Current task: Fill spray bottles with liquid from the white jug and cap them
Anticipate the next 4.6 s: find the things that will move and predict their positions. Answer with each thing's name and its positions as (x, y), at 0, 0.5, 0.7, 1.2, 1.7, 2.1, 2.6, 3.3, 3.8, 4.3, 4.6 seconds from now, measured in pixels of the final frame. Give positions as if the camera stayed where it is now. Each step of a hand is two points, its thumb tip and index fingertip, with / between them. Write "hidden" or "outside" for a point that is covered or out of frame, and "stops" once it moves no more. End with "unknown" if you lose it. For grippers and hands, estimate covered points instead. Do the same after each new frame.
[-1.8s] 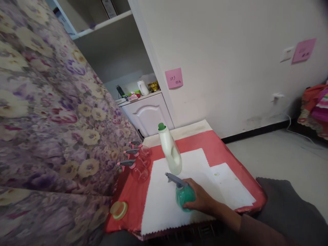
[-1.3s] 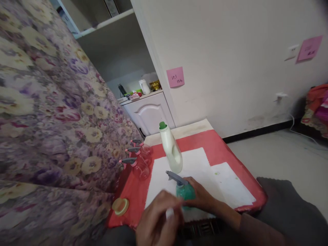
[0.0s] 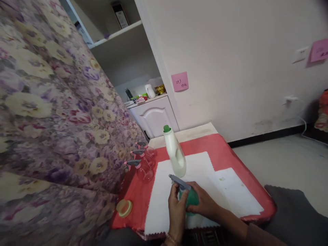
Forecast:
green spray bottle: (191, 200) (191, 200) (191, 201) (192, 200) (192, 200) (192, 200) (189, 199) (189, 200) (189, 202) (172, 192) (169, 193)
gray and green spray head: (180, 182) (181, 182) (180, 182) (181, 182) (181, 183) (180, 182) (160, 181) (160, 180) (158, 190) (156, 192) (157, 193)
left hand: (186, 190)/(182, 183) (188, 190)/(183, 184) (187, 191)/(184, 183) (187, 190)/(184, 185) (188, 191)/(183, 182) (187, 189)/(183, 184) (171, 184)/(165, 176) (159, 190)/(159, 180) (150, 198)/(157, 194) (147, 201)/(153, 191) (148, 201)/(153, 190)
right hand: (189, 210)/(184, 185) (189, 211)/(184, 185) (189, 211)/(184, 185) (189, 211)/(184, 184) (189, 211)/(184, 184) (188, 211)/(184, 185) (188, 212)/(185, 186) (190, 215)/(187, 186) (189, 214)/(188, 187) (171, 203)/(172, 180) (169, 204)/(170, 180)

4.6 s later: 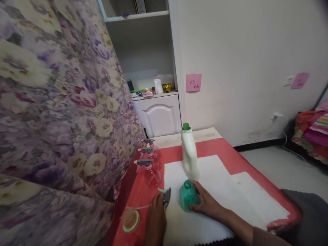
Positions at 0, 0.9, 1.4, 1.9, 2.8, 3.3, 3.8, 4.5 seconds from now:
green spray bottle: (189, 196) (189, 198) (188, 196) (189, 193) (192, 188) stops
white jug with green spout: (189, 152) (188, 154) (207, 155) (215, 161) (232, 173) (252, 192) (257, 190) (253, 187)
left hand: (157, 208)/(161, 194) (187, 211)/(179, 187) (187, 209)/(181, 186) (189, 203)/(182, 186) (193, 198)/(185, 179) stops
right hand: (191, 209)/(188, 181) (187, 160)/(187, 158) (213, 155)/(215, 156) unknown

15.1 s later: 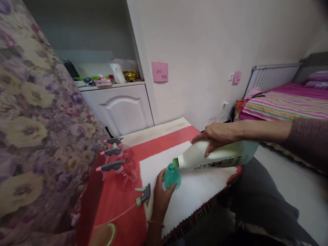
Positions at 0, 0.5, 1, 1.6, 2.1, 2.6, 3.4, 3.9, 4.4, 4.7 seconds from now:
white jug with green spout: (217, 154) (217, 154) (217, 154) (217, 154) (217, 154) (217, 154) (217, 154) (217, 154) (217, 158) (217, 162)
right hand: (205, 156)/(192, 143) (205, 157)/(193, 143) (206, 157)/(192, 143) (206, 157)/(193, 143) (205, 157)/(193, 144) (206, 157)/(193, 144) (206, 158)/(193, 144) (206, 157)/(193, 144) (209, 156)/(196, 146) (212, 158)/(199, 148)

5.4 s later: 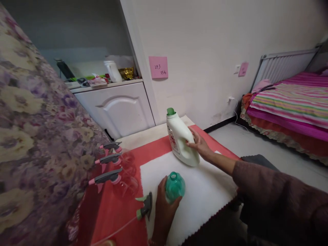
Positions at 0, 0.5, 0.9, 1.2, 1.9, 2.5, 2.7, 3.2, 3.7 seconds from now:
green spray bottle: (175, 187) (175, 188) (176, 186) (176, 187) (197, 185) (195, 184) stops
gray and green spray head: (146, 205) (146, 205) (146, 205) (149, 203) (147, 203) (154, 189) (157, 189) (197, 171) (196, 167)
left hand: (177, 196)/(166, 178) (177, 197)/(166, 178) (158, 200)/(155, 187) (142, 206)/(147, 202) (142, 210)/(144, 205) (150, 201)/(149, 192) (164, 199)/(149, 189) (204, 176)/(180, 165) (201, 173)/(191, 168)
right hand: (187, 145)/(188, 128) (193, 156)/(195, 142) (179, 204)/(174, 170) (178, 205)/(173, 173) (199, 202)/(195, 172) (197, 204)/(193, 173) stops

